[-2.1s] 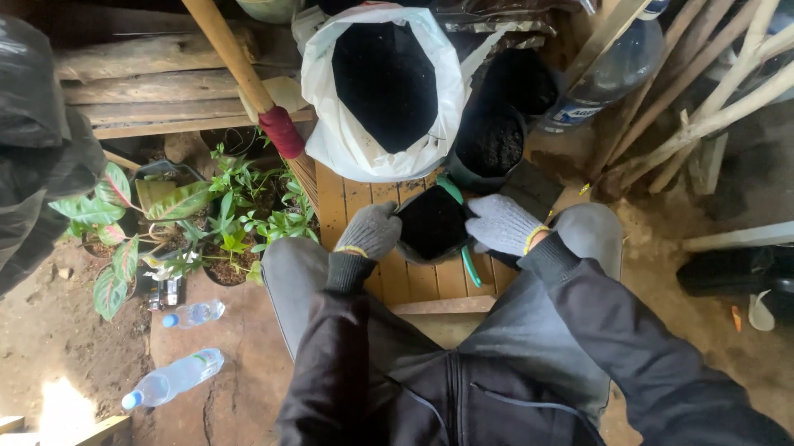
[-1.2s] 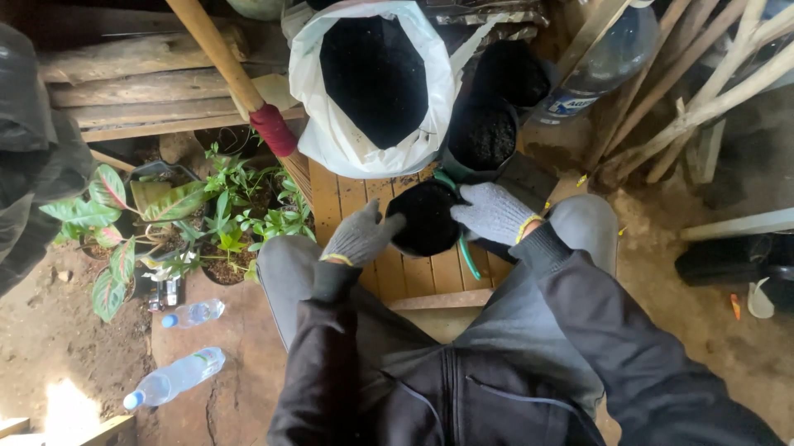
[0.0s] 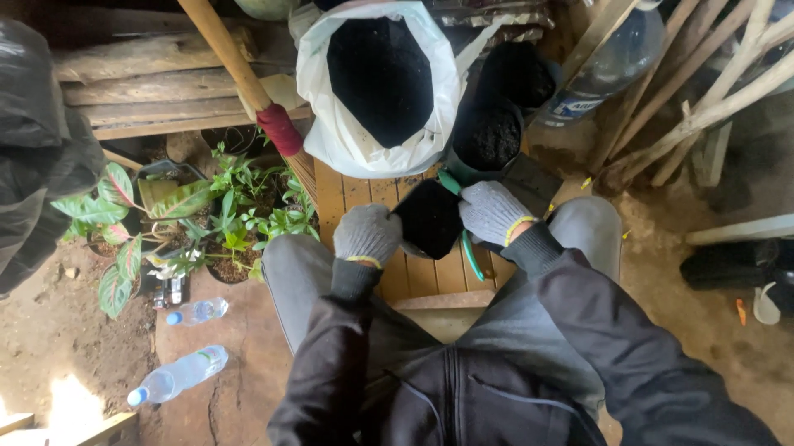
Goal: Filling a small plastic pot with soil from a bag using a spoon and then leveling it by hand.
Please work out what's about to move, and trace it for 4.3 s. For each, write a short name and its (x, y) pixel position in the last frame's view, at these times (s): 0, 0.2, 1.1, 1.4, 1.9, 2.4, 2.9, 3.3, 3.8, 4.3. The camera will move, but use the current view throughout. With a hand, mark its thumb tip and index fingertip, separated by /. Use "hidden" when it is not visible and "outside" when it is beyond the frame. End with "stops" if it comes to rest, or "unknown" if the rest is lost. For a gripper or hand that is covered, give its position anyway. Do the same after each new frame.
left hand: (396, 216)/(388, 228) (387, 217)/(381, 227) (390, 213)/(381, 223) (388, 212)/(381, 224) (390, 218)/(379, 230) (391, 217)/(384, 227) (397, 218)/(385, 229) (391, 221)/(381, 232) (403, 192)/(405, 191) (392, 170)/(397, 183)
right hand: (454, 205)/(466, 214) (454, 210)/(466, 216) (458, 205)/(471, 223) (449, 219)/(469, 234) (453, 204)/(480, 227) (460, 211)/(479, 233) (446, 223)/(470, 235) (459, 204)/(471, 224) (476, 217)/(479, 220) (462, 218)/(469, 222)

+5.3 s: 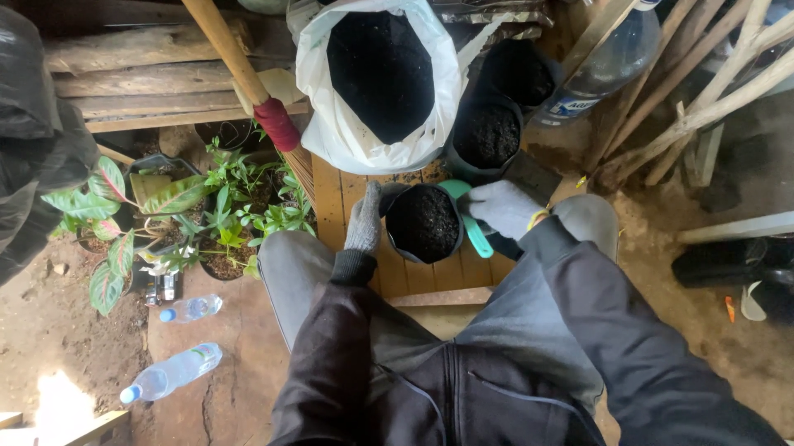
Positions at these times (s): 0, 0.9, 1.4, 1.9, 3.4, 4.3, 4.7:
teal plastic spoon: (468, 218) (478, 188) (519, 157) (520, 109) (445, 81) (420, 86) (417, 90)
left hand: (380, 172)/(403, 181) (392, 184)/(408, 186) (385, 174)/(388, 178) (380, 138)/(375, 133) (377, 127)/(319, 111) stops
right hand: (471, 217)/(463, 210) (459, 198)/(468, 179) (476, 178)/(492, 155) (489, 114)/(475, 109) (426, 92)/(437, 83) (413, 105)/(409, 103) (408, 113)/(404, 109)

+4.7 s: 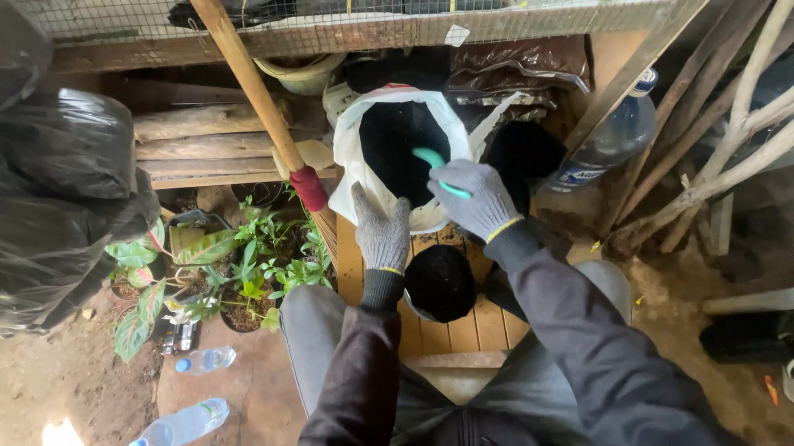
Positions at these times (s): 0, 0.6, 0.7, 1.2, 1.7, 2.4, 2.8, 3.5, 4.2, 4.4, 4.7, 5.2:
teal plastic spoon: (442, 172) (440, 185) (444, 177) (458, 174) (456, 181) (463, 179) (469, 181) (481, 177) (496, 210) (501, 228) (499, 251) (488, 265)
left hand: (404, 198)/(355, 180) (401, 198)/(354, 179) (401, 198)/(354, 179) (398, 199)/(354, 178) (395, 205)/(354, 182) (399, 200)/(356, 182) (401, 194)/(357, 181) (374, 213)/(366, 204) (405, 242)/(422, 242) (405, 242)/(424, 245) stops
right hand: (430, 184)/(427, 180) (439, 198)/(436, 177) (434, 184)/(432, 174) (448, 163)/(455, 172) (442, 168)/(449, 171) (469, 163)/(477, 168) (471, 164)/(479, 168) (501, 159)/(498, 164) (521, 188)/(517, 193) (526, 205)/(517, 212) (501, 228)/(500, 238) (478, 260)/(476, 262)

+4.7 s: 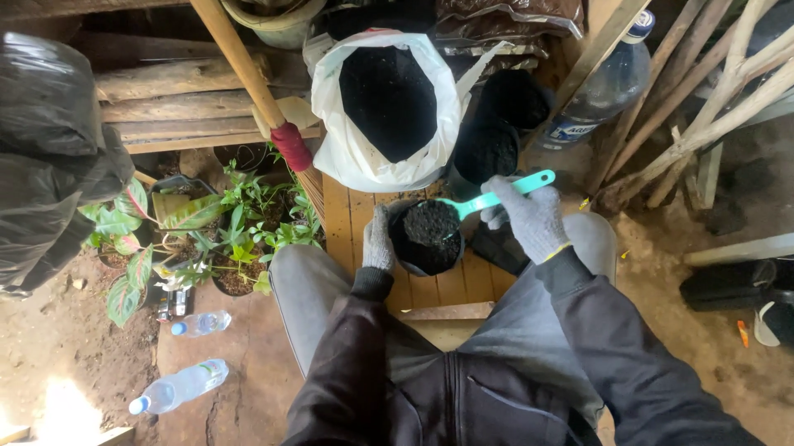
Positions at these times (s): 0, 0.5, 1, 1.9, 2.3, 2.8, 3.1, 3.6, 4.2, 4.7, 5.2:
teal plastic spoon: (481, 202) (468, 214) (473, 215) (466, 221) (461, 212) (468, 216) (460, 223) (454, 240) (450, 220) (458, 213) (457, 226)
right hand: (483, 178)/(482, 189) (458, 209)/(456, 211) (462, 214)/(461, 217) (446, 224)/(451, 219) (446, 226)/(455, 216) (442, 224)/(445, 226) (438, 225)/(446, 232) (433, 247)/(443, 247) (425, 227)/(432, 214) (438, 228)/(439, 213) (435, 232)/(441, 227)

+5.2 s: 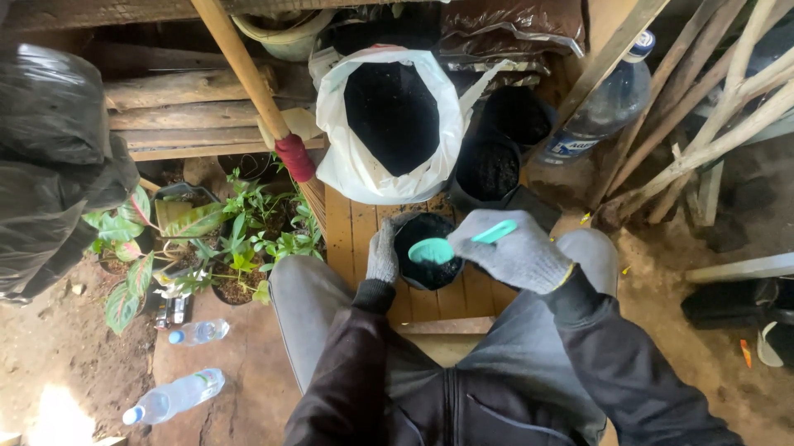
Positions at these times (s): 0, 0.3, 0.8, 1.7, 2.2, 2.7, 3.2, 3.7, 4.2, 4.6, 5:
teal plastic spoon: (462, 242) (454, 250) (463, 234) (477, 230) (481, 240) (464, 234) (465, 231) (470, 224) (471, 227) (459, 238) (459, 234)
right hand: (440, 248)/(445, 242) (430, 253)/(438, 246) (446, 246)/(449, 234) (452, 243)/(458, 224) (453, 245)/(462, 226) (439, 236)/(449, 217) (432, 241)/(444, 221) (438, 230)/(450, 216) (445, 240)/(449, 230) (445, 241)/(445, 232) (449, 244)/(444, 236)

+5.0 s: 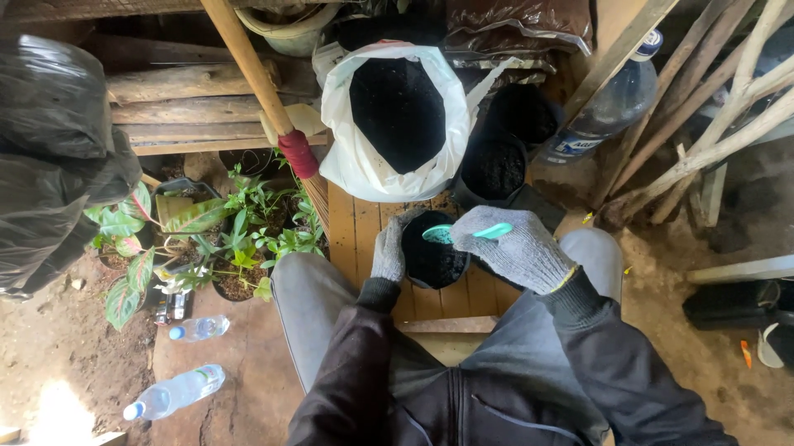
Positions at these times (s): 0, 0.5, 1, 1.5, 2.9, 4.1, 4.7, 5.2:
right hand: (455, 243)/(450, 234) (452, 241)/(448, 233) (445, 243)/(443, 233) (447, 244)/(445, 235) (439, 245)/(440, 231) (428, 250)/(436, 228) (427, 242)/(437, 222) (435, 242)/(445, 223)

